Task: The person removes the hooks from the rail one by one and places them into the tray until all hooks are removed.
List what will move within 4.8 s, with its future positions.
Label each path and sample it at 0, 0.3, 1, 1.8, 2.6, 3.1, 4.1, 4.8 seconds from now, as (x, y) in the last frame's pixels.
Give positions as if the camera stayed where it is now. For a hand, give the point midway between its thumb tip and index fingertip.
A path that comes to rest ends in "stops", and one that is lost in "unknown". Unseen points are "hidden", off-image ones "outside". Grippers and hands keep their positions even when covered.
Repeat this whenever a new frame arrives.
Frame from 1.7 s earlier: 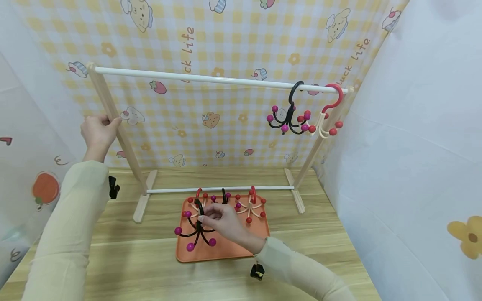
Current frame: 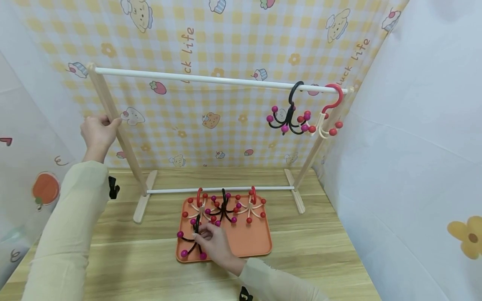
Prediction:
black hook hanger with purple balls: (290, 115) (290, 115) (290, 115) (290, 115) (289, 116) (291, 105) (257, 151) (243, 192)
right hand: (191, 236) (189, 239) (217, 207) (287, 109) (290, 93) (294, 85) (260, 137) (243, 182)

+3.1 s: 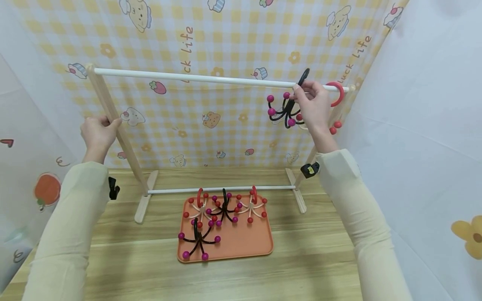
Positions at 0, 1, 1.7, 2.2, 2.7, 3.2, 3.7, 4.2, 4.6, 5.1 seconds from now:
black hook hanger with purple balls: (291, 104) (257, 151) (243, 192) (236, 217) (231, 225) (229, 228) (232, 235) stops
right hand: (294, 84) (259, 136) (243, 182) (237, 209) (231, 221) (230, 226) (231, 234) (226, 236) (223, 235) (236, 225)

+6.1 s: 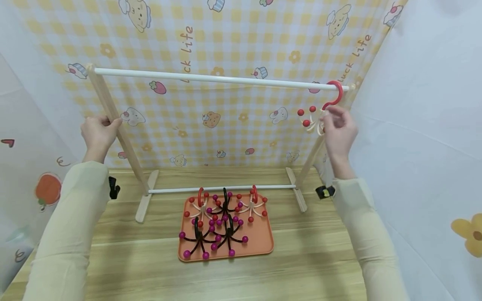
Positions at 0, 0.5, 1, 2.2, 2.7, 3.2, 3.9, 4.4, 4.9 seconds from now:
red and cream hook hanger: (320, 115) (322, 114) (321, 115) (301, 145) (285, 176) (272, 206) (260, 229) (259, 232) (258, 232)
right hand: (325, 110) (340, 94) (333, 94) (312, 131) (293, 166) (277, 196) (262, 221) (259, 228) (256, 231)

